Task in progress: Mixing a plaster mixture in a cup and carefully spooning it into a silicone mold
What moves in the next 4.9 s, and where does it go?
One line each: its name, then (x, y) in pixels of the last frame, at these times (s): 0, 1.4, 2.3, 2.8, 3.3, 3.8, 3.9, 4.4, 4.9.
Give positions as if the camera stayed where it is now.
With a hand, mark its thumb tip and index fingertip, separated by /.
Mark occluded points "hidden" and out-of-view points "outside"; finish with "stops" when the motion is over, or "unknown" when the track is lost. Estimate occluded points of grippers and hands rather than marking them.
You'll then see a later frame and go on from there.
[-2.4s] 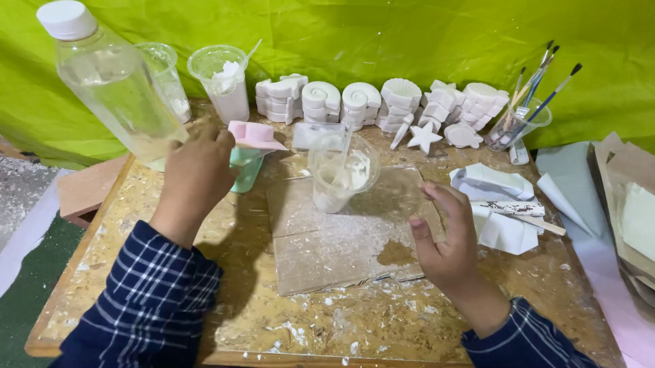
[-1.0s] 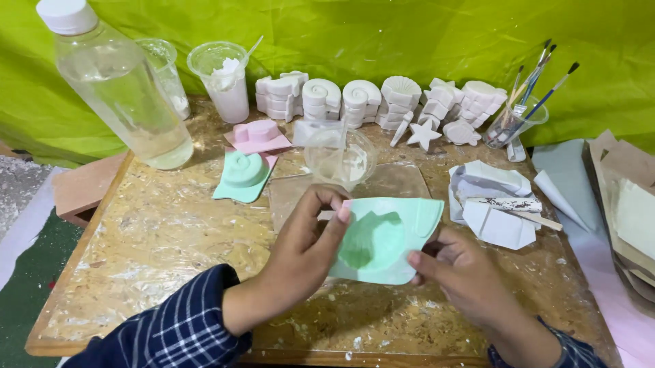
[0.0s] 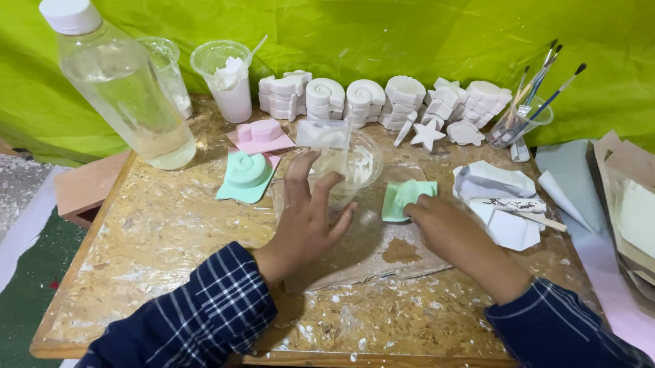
mint green scallop shell silicone mold: (407, 199) (404, 218) (393, 234) (395, 232) (430, 194) (371, 228) (365, 224) (361, 221) (353, 215)
clear plastic cup of plaster mixture: (343, 167) (343, 167) (343, 167) (343, 167) (345, 166) (321, 167) (330, 175) (340, 188) (320, 170)
clear plastic spoon: (345, 146) (345, 146) (345, 146) (345, 146) (348, 150) (313, 152) (306, 157) (353, 202) (338, 180)
left hand: (352, 203)/(343, 177) (349, 201)/(312, 169) (359, 223)/(361, 235) (357, 224)/(357, 230) (358, 197)/(319, 144) (348, 188)/(299, 165) (354, 198)/(306, 178) (358, 211)/(320, 194) (337, 180)/(299, 177)
right hand: (423, 224)/(407, 216) (435, 209)/(429, 200) (419, 225)/(413, 219) (418, 231)/(420, 234) (463, 193)/(459, 189) (387, 217)/(381, 207) (377, 216)/(373, 193) (372, 233)/(379, 198) (361, 241)/(357, 232)

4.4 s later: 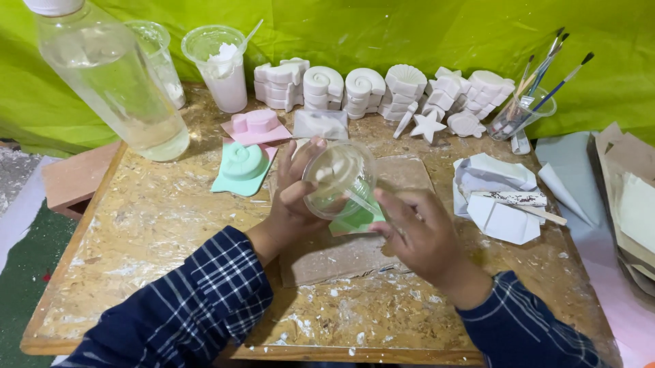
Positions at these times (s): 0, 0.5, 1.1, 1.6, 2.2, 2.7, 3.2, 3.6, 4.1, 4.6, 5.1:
clear plastic cup of plaster mixture: (337, 180) (316, 162) (335, 181) (348, 196) (348, 194) (347, 193) (348, 189) (341, 178) (339, 180) (334, 177) (332, 173)
clear plastic spoon: (350, 195) (335, 173) (353, 200) (359, 200) (360, 193) (353, 192) (357, 194) (341, 186) (338, 188) (334, 191) (343, 181)
left hand: (356, 204)/(316, 187) (334, 172)/(294, 169) (353, 204)/(317, 189) (363, 222)/(338, 212) (356, 220)/(330, 203) (355, 215)/(335, 202) (357, 212)/(333, 199) (348, 206)/(325, 196) (352, 209)/(329, 200) (349, 200)/(321, 194) (344, 192)/(314, 162)
right hand: (369, 226)/(376, 191) (358, 234)/(354, 225) (361, 234)/(368, 208) (373, 228)/(368, 218) (381, 217)/(370, 212) (364, 217)/(365, 209) (367, 222)/(357, 210) (323, 206)/(323, 203) (345, 198)/(346, 197) (357, 203)/(346, 193) (363, 185)/(352, 173)

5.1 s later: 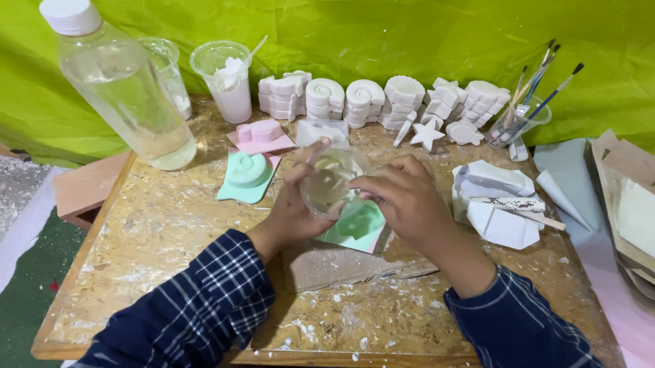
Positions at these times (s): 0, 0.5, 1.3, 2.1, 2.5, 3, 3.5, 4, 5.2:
left hand: (346, 201)/(318, 172) (347, 222)/(323, 167) (349, 227)/(327, 180) (356, 225)/(328, 184) (355, 229)/(330, 191) (355, 215)/(327, 182) (355, 220)/(327, 184) (354, 227)/(329, 186) (353, 219)/(328, 184)
right hand: (365, 194)/(354, 183) (336, 195)/(340, 205) (340, 196)/(328, 198) (361, 195)/(344, 193) (358, 206)/(336, 208) (362, 202)/(349, 196) (363, 195)/(354, 183) (358, 215)/(344, 216) (370, 187)/(356, 175)

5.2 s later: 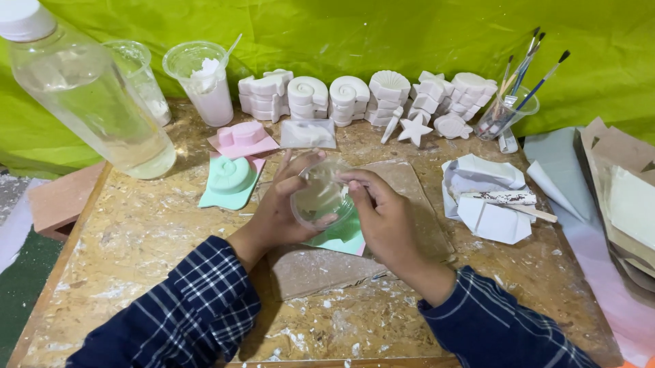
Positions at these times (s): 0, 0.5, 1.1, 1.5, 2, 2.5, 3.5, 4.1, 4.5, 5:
clear plastic spoon: (336, 184) (321, 188) (326, 190) (330, 189) (329, 185) (320, 191) (323, 194) (330, 190) (322, 196) (330, 200)
left hand: (338, 221)/(310, 187) (332, 225)/(303, 186) (327, 231)/(305, 193) (329, 231)/(314, 190) (336, 220)/(313, 181) (335, 228)/(312, 186) (328, 235)/(320, 188) (333, 231)/(320, 188) stops
right hand: (353, 188)/(339, 176) (333, 207)/(317, 196) (347, 211)/(325, 211) (343, 203)/(330, 195) (338, 185)/(333, 175) (334, 197)/(317, 192) (328, 211)/(323, 215) (342, 202)/(329, 194) (342, 208)/(323, 203) (342, 208)/(332, 206)

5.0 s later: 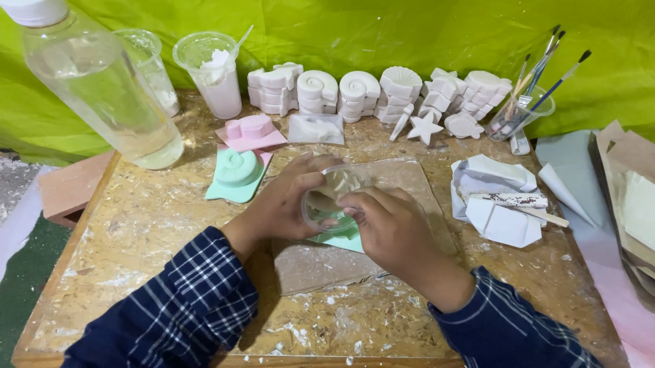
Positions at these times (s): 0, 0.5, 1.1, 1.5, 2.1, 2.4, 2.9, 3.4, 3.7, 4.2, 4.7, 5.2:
clear plastic cup of plaster mixture: (333, 196) (332, 196) (338, 184) (334, 182) (328, 180) (321, 175) (305, 161) (303, 161) (304, 163) (307, 167) stops
clear plastic spoon: (339, 196) (340, 195) (355, 185) (365, 185) (376, 178) (385, 175) (401, 195) (402, 204) (383, 223) (384, 219) (377, 228) (378, 218)
left hand: (340, 229)/(328, 186) (338, 228)/(329, 183) (350, 216)/(339, 171) (346, 209)/(331, 159) (340, 210)/(318, 152) (334, 201)/(313, 145) (323, 182)/(282, 137) (317, 187)/(277, 147) (316, 187)/(278, 150) (321, 191)/(282, 153) stops
right hand: (351, 205)/(340, 203) (358, 203)/(346, 200) (368, 196)/(360, 189) (401, 187)/(391, 180) (428, 178)/(419, 174) (440, 174)/(429, 169) (450, 184)/(442, 182) (447, 198)/(439, 198) (421, 219)/(410, 225) (409, 219)/(398, 215) (405, 230)/(390, 230) (416, 225)/(395, 226)

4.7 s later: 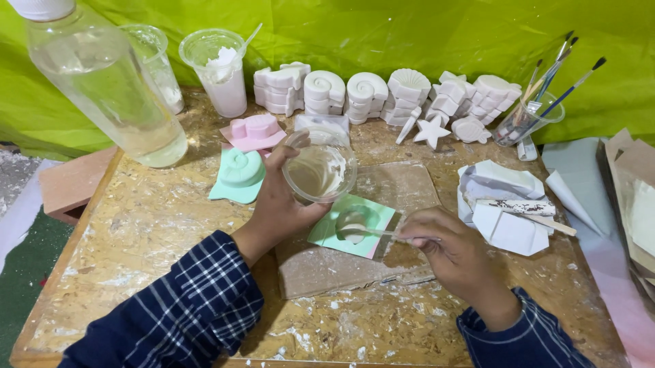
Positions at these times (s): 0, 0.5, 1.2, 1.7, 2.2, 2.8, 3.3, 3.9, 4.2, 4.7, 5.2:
clear plastic cup of plaster mixture: (317, 169) (318, 168) (318, 169) (319, 169) (318, 168) (318, 168) (319, 174) (337, 201) (332, 202) (333, 186) (335, 185)
clear plastic spoon: (386, 233) (387, 223) (383, 229) (394, 225) (388, 217) (382, 227) (415, 202) (374, 206) (364, 210) (374, 192) (378, 191)
left hand: (326, 195)/(291, 158) (328, 195)/(294, 159) (333, 200)/(298, 153) (332, 199)/(298, 152) (332, 199)/(297, 152) (333, 200)/(297, 151) (339, 195)/(301, 159) (354, 222)/(361, 215) (358, 224)/(376, 222) (349, 198)/(337, 180) (351, 200)/(339, 179)
right hand: (415, 236)/(400, 236) (426, 231)/(405, 232) (421, 242)/(401, 236) (431, 237)/(412, 233) (434, 229)/(421, 224) (427, 244)/(397, 233) (474, 193)/(457, 190) (396, 219)/(385, 205) (387, 210)/(374, 201) (421, 197)/(411, 190) (421, 197)/(410, 189)

